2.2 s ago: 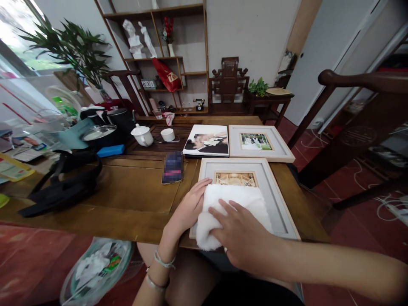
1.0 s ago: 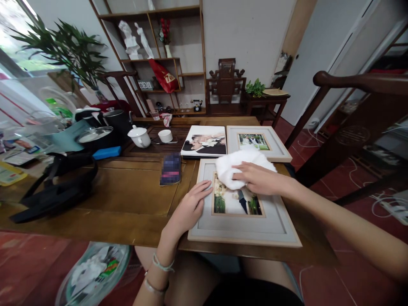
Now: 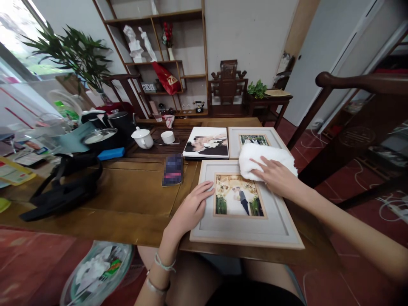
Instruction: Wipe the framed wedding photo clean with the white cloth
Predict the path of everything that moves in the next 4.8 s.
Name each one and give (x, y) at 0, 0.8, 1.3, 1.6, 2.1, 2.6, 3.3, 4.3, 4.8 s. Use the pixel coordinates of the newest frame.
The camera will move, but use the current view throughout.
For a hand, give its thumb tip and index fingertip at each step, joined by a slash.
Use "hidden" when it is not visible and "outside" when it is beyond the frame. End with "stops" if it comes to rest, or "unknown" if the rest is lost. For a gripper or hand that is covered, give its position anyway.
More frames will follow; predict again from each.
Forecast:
white cloth: (266, 162) (270, 163) (264, 223) (262, 166) (259, 223) (251, 190) (248, 180) (275, 240) (273, 193)
right hand: (270, 177)/(250, 171) (266, 178)/(251, 170) (262, 260)/(239, 241) (260, 185)/(243, 175) (260, 260)/(233, 240) (246, 217)/(229, 205) (241, 196)/(229, 186) (258, 275)/(250, 269) (267, 220)/(251, 209)

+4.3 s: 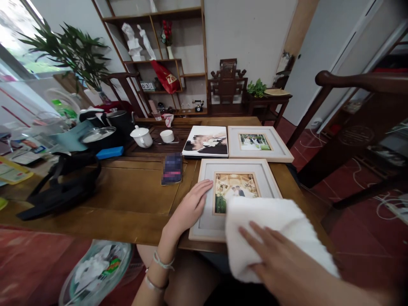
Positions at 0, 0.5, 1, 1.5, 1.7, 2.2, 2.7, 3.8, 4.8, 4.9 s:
white cloth: (274, 238) (272, 192) (269, 171) (264, 233) (260, 188) (258, 228) (255, 163) hidden (271, 170) (269, 188)
right hand: (257, 273)/(250, 267) (266, 218)/(250, 208) (271, 188)/(252, 183) (263, 269)/(240, 258) (263, 211)/(242, 205) (256, 264)/(236, 254) (248, 180)/(236, 172) unknown

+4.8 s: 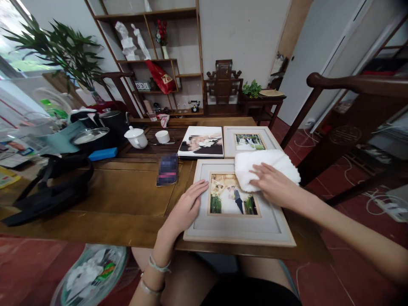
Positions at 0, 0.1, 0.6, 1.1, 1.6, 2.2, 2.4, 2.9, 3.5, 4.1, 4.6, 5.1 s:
white cloth: (265, 170) (263, 187) (254, 168) (255, 238) (260, 170) (250, 174) (252, 165) (244, 201) (243, 242) (247, 203) (241, 181) (229, 174)
right hand: (267, 189)/(250, 187) (263, 210)/(246, 205) (257, 187)/(238, 178) (260, 264)/(239, 256) (267, 184)/(247, 182) (256, 191)/(236, 187) (254, 184)/(236, 178) (248, 224)/(227, 214) (245, 287)/(227, 273) (241, 229)/(225, 217) (230, 200)/(221, 192) unknown

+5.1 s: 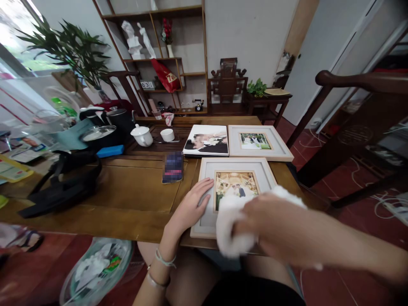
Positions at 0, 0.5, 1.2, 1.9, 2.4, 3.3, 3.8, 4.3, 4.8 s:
white cloth: (234, 173) (223, 167) (220, 170) (265, 158) (255, 195) (263, 170) (262, 226) (254, 163) (245, 213)

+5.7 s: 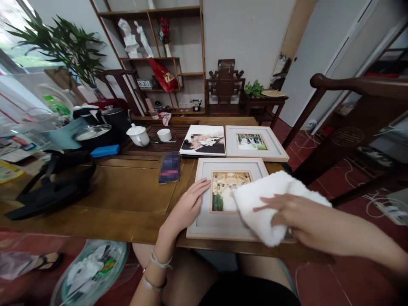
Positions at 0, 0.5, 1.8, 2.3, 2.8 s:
white cloth: (274, 204) (262, 185) (248, 175) (233, 207) (255, 214)
right hand: (292, 225)/(269, 232) (265, 208)/(243, 203) (248, 188)/(230, 182) (217, 230)/(212, 221) (229, 232)/(225, 226)

